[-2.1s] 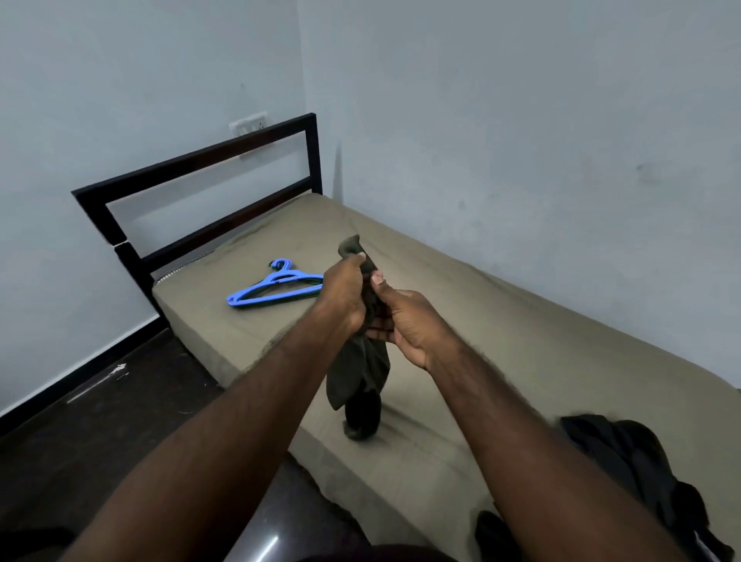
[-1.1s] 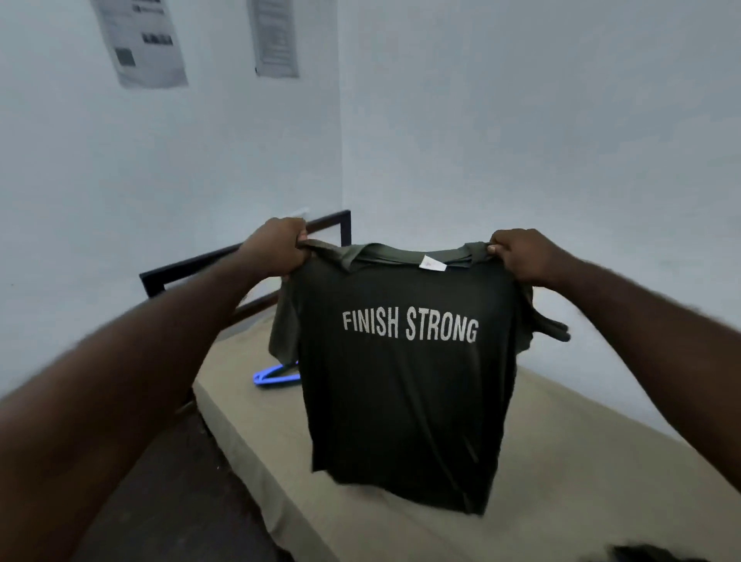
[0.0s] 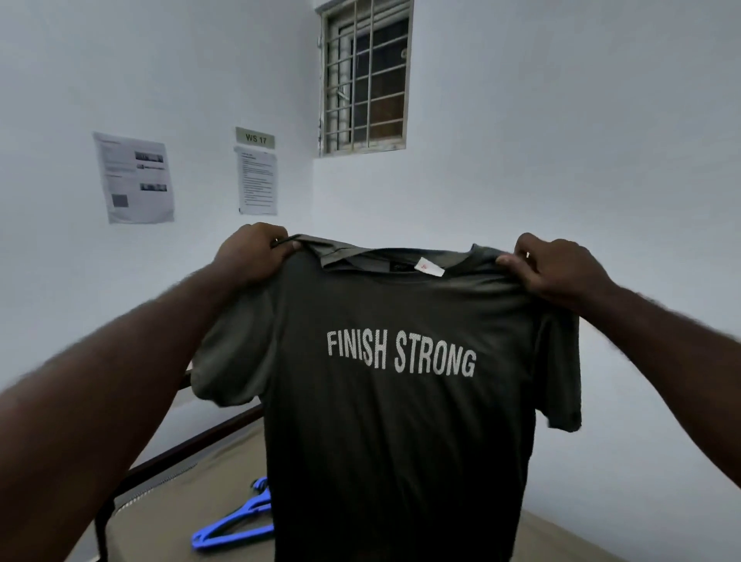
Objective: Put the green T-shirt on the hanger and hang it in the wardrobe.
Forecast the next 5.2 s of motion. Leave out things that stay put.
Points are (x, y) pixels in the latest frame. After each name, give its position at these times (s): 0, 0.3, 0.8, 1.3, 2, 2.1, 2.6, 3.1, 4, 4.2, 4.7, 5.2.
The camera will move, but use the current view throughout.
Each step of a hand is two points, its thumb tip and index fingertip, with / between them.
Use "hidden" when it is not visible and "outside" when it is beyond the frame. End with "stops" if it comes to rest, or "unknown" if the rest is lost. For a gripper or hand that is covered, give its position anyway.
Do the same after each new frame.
green T-shirt with white lettering: (399, 406) (383, 379) (393, 440) (376, 477) outside outside (377, 552) (376, 545) outside outside stops
left hand: (295, 240)/(279, 256) (268, 198)/(257, 232) (307, 308)/(300, 320) (281, 362)/(273, 374) (269, 506)/(242, 516) (277, 498)/(247, 506) (302, 467)/(295, 472) (338, 544)/(320, 529) outside outside outside outside
right hand: (501, 259)/(526, 262) (526, 259)/(527, 254) (503, 297)/(505, 309) (485, 360)/(495, 375) (480, 517)/(515, 542) (482, 509)/(521, 530) (464, 485)/(478, 500) outside/(448, 558) outside outside outside outside

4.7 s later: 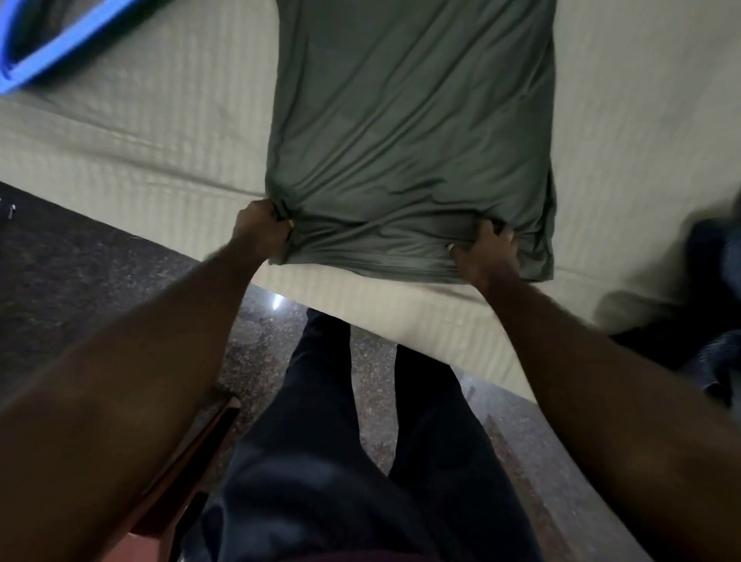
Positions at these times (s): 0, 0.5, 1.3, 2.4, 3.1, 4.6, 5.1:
green T-shirt with white lettering: (415, 81) (412, 81) (401, 93) (421, 67) (424, 22) (424, 22) (434, 24)
blue plastic hanger: (41, 23) (41, 23) (41, 23) (41, 23) (41, 23) (394, 137) (507, 267)
left hand: (287, 220)/(276, 217) (309, 288)/(295, 258) (312, 241)/(306, 243) (327, 11)/outside (276, 138)/(273, 119) (368, 193)/(374, 186) (403, 192)/(392, 189)
right hand: (451, 246)/(482, 225) (378, 297)/(394, 286) (360, 287)/(370, 297) outside (318, 148)/(315, 135) (395, 156)/(389, 156) (549, 233)/(532, 238)

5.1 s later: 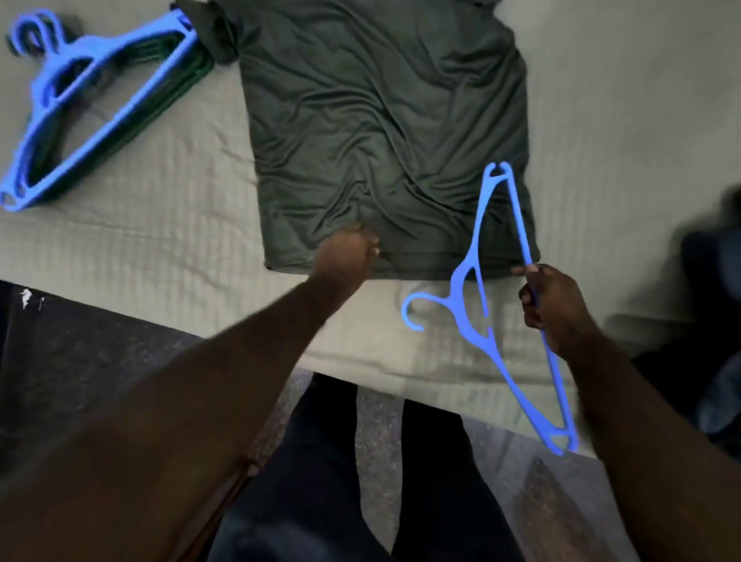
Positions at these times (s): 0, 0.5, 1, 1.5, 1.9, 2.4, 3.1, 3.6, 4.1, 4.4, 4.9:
green T-shirt with white lettering: (382, 99) (391, 110) (395, 99) (394, 101) (388, 107) (388, 105) (382, 133) (375, 154) stops
blue plastic hanger: (498, 304) (461, 346) (449, 258) (411, 223) (403, 214) (392, 201) hidden hidden hidden hidden hidden
left hand: (377, 247)/(368, 244) (360, 192)/(353, 193) (323, 223)/(312, 204) (292, 208)/(285, 223) (268, 227)/(263, 231) (270, 173)/(261, 200) (239, 268)/(240, 268) (281, 323)/(251, 306) (341, 307)/(336, 277) (338, 325)/(328, 282) (348, 294)/(327, 220)
right hand: (529, 267)/(513, 274) (471, 298)/(462, 313) (496, 248)/(479, 252) (452, 235)/(443, 232) (445, 213)/(450, 216) (518, 190)/(513, 176) (556, 256)/(574, 282) (509, 279)/(524, 297) (488, 257)/(517, 250) (491, 248)/(516, 247) (506, 233)/(526, 222)

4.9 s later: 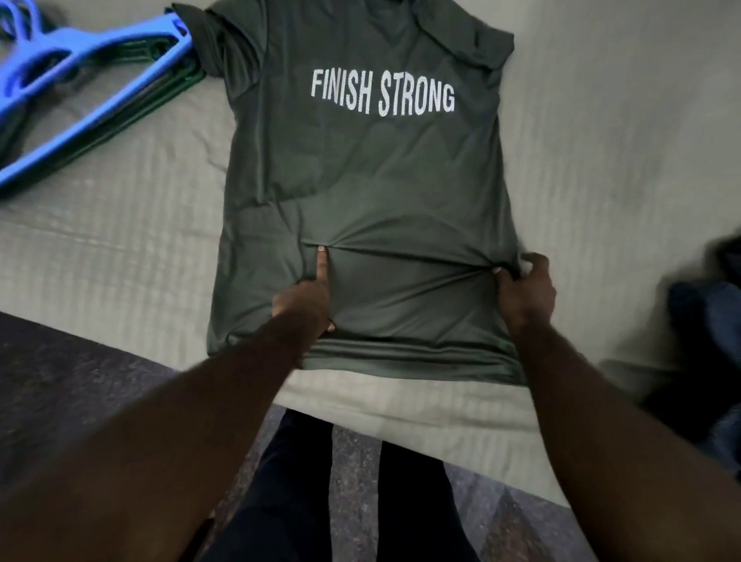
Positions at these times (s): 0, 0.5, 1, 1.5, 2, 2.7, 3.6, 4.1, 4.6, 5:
green T-shirt with white lettering: (370, 180) (372, 177) (375, 177) (374, 180) (374, 181) (374, 187) (369, 239) (377, 259) (368, 264) (371, 257)
blue plastic hanger: hidden hidden hidden hidden hidden hidden (352, 126) (380, 160) (373, 173) (384, 150)
left hand: (334, 323)/(317, 243) (334, 304)/(345, 254) (333, 328)/(347, 235) (321, 269)/(287, 201) (300, 264)/(293, 194) (264, 213)/(260, 211) (265, 230)/(231, 223) (251, 283)/(249, 283) (260, 294)/(251, 296) (259, 300)/(254, 301)
right hand: (501, 270)/(521, 260) (453, 271)/(458, 274) (434, 239)/(459, 198) (432, 241)/(463, 193) (443, 222)/(451, 199) (458, 225)/(461, 221) (460, 220)/(485, 198) (486, 271)/(505, 264) (383, 171)/(383, 170) (382, 148)/(392, 140)

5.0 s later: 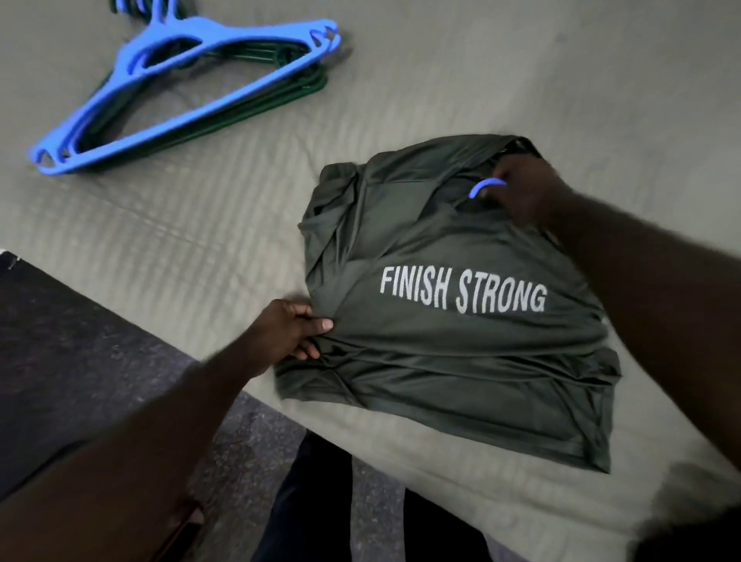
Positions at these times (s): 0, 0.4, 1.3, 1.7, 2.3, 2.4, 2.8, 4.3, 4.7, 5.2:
green T-shirt with white lettering: (457, 304) (455, 315) (448, 316) (449, 306) (449, 309) (450, 311) (456, 311) hidden hidden hidden
blue plastic hanger: (486, 195) (503, 232) (513, 229) (513, 235) (506, 233) (506, 234) (516, 224) hidden hidden hidden
left hand: (332, 326)/(326, 326) (328, 301)/(302, 301) (306, 264)/(303, 268) (475, 241)/(472, 213) (489, 225)/(491, 230) (492, 230)/(486, 234) (530, 217)/(500, 230) unknown
right hand: (486, 194)/(496, 187) (514, 196)/(524, 203) (513, 208)/(514, 207) (577, 275)/(590, 269) (569, 351)/(580, 332) (567, 347)/(579, 331) (565, 343)/(578, 333) unknown

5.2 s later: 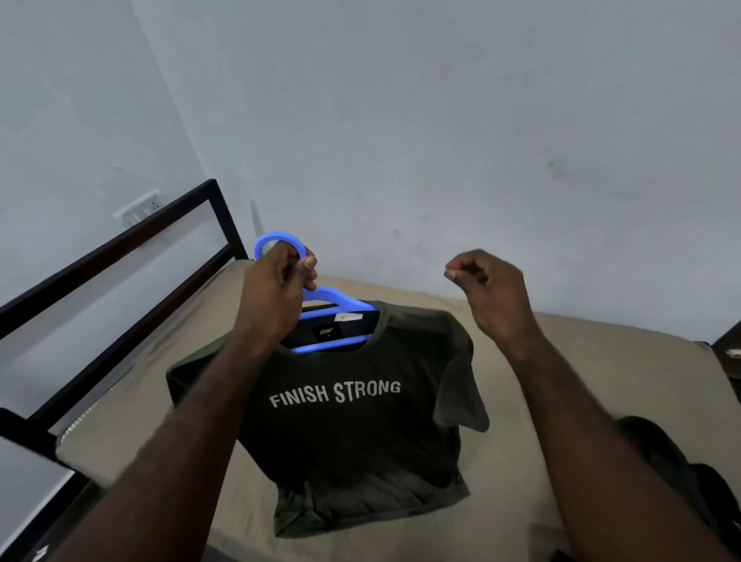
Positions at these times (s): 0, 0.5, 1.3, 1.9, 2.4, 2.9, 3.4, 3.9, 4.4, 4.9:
green T-shirt with white lettering: (347, 423) (307, 429) (267, 427) (257, 315) (247, 259) (229, 281) (251, 281) (265, 251) (281, 234) (283, 233)
blue plastic hanger: (318, 321) (276, 316) (252, 285) (247, 152) (226, 53) (244, 65) (259, 83) (260, 44) (269, 13) (290, 11)
left hand: (303, 256)/(299, 275) (258, 239)/(262, 255) (229, 212)/(236, 224) (107, 232)/(89, 216) (37, 168)/(30, 169) outside (60, 202)/(50, 226) (38, 226)/(20, 217) (30, 209)/(45, 229) (30, 191)/(10, 243)
right hand: (449, 272)/(447, 271) (394, 327)/(406, 288) (311, 257)/(308, 260) (290, 126)/(289, 133) (273, 23)/(276, 20) (279, 42)/(288, 31) (282, 46)/(280, 31) (286, 7)/outside outside outside

